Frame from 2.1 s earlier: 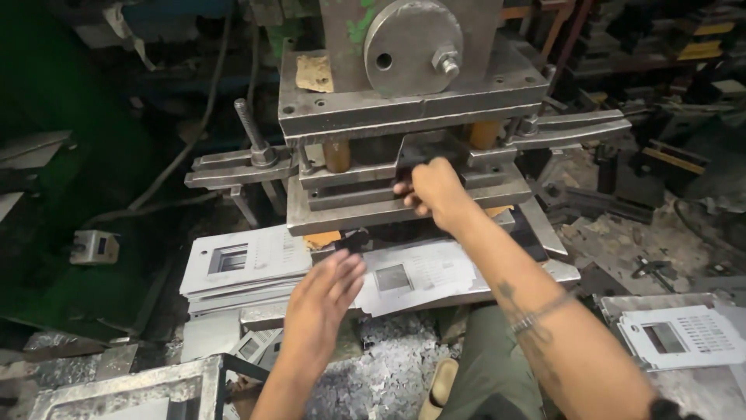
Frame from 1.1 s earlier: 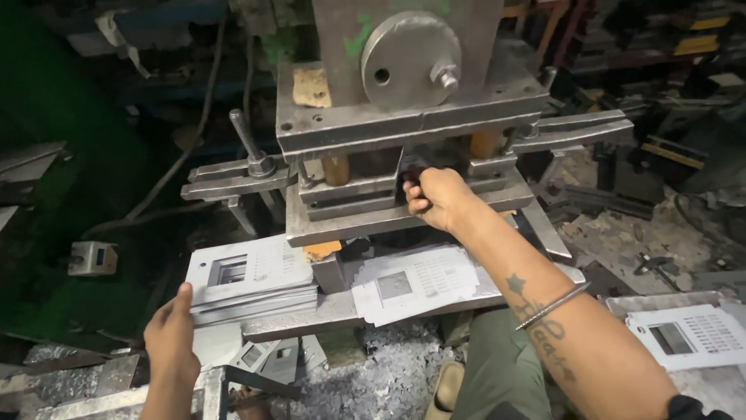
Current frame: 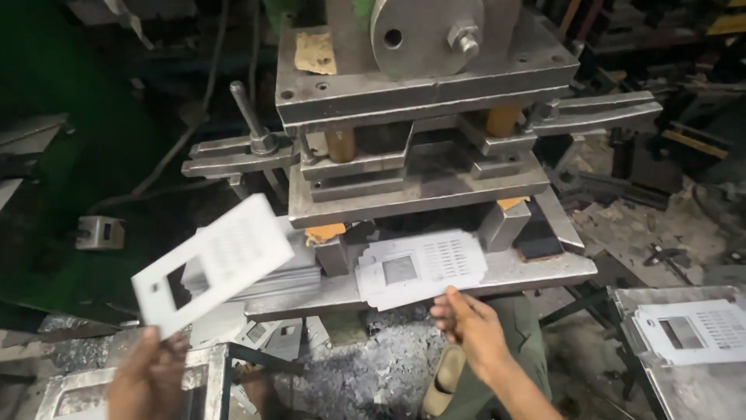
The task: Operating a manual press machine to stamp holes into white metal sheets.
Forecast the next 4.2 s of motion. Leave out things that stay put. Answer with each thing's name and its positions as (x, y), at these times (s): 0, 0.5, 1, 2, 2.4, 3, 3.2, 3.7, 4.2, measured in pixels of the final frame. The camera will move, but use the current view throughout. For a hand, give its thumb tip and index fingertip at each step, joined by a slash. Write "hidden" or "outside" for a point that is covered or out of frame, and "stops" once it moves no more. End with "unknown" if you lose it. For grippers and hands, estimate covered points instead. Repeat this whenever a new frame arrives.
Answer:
white slotted metal sheet: (213, 266) (433, 172) (435, 138) (438, 142) (426, 158) (430, 269) stops
white slotted metal sheet: hidden (252, 245) (252, 245) (252, 245) (244, 247) (338, 260) (427, 208) (476, 172) (438, 159)
left hand: (151, 336)/(167, 327) (358, 219)/(374, 214) (320, 298)/(332, 290) (186, 267)/(190, 270) (175, 276)/(178, 274) (239, 283)/(262, 281) (340, 234)/(355, 229) (323, 274)/(340, 268) (311, 303)/(323, 300)
right hand: (454, 295)/(444, 304) (437, 211)/(424, 207) (428, 163)/(413, 167) (434, 162)/(421, 153) (437, 164)/(435, 169) (427, 309)/(420, 318) (427, 267)/(415, 250) (448, 172)/(432, 174) (458, 174)/(438, 181)

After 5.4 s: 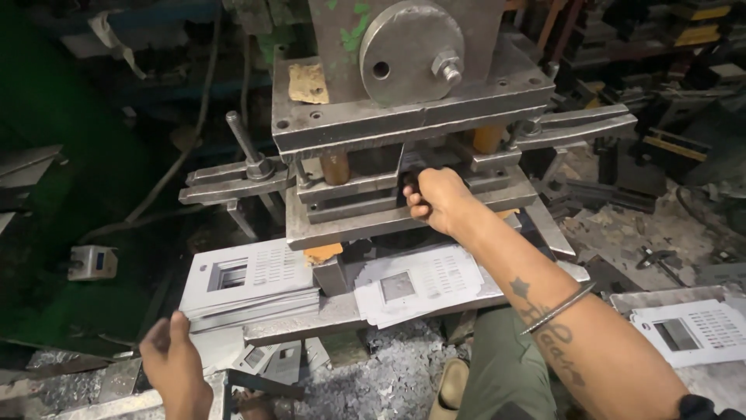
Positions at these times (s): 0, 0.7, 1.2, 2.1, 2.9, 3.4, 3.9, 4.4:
white slotted metal sheet: (429, 160) (429, 160) (424, 163) (421, 286) (421, 286) (421, 286) (421, 286) hidden
white slotted metal sheet: (248, 272) (244, 273) (211, 308) (423, 204) (432, 164) (429, 163) (426, 161) (424, 278)
white slotted metal sheet: hidden hidden hidden (251, 275) (251, 275) (251, 275) (251, 275) (195, 304)
left hand: (179, 317)/(165, 322) (176, 310)/(180, 313) (146, 368)/(159, 365) (343, 248)/(360, 240) (207, 361)/(197, 353) (188, 298)/(189, 302) (184, 293)/(188, 299) (119, 361)/(131, 362)
right hand: (419, 186)/(412, 181) (421, 183)/(412, 179) (423, 179)/(423, 178) (432, 241)/(416, 233) (423, 187)/(415, 178) (420, 186)/(408, 178) (418, 165)/(414, 161) (463, 302)/(460, 311)

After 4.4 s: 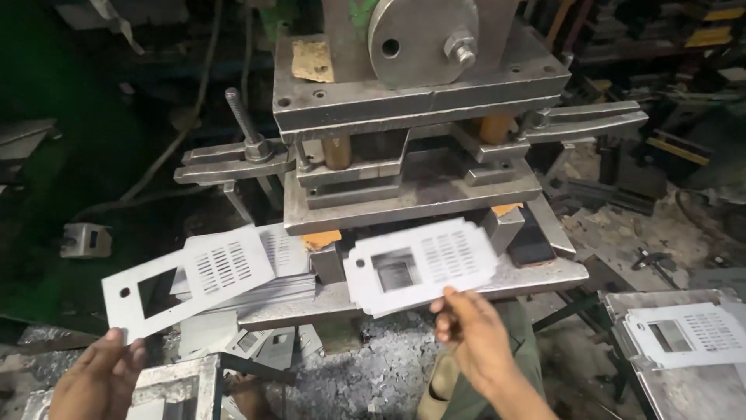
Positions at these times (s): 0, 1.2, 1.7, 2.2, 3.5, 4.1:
white slotted metal sheet: (189, 281) (416, 156) (418, 182) (437, 150) (429, 157) (416, 211)
left hand: (111, 335)/(122, 337) (328, 273)/(345, 262) (305, 288)/(318, 280) (313, 301)/(324, 292) (328, 310)/(337, 302) (250, 287)/(249, 279)
right hand: (457, 290)/(453, 298) (420, 163)/(409, 173) (437, 195)/(435, 197) (421, 167)/(418, 165) (420, 176)/(414, 169) (443, 235)/(441, 248)

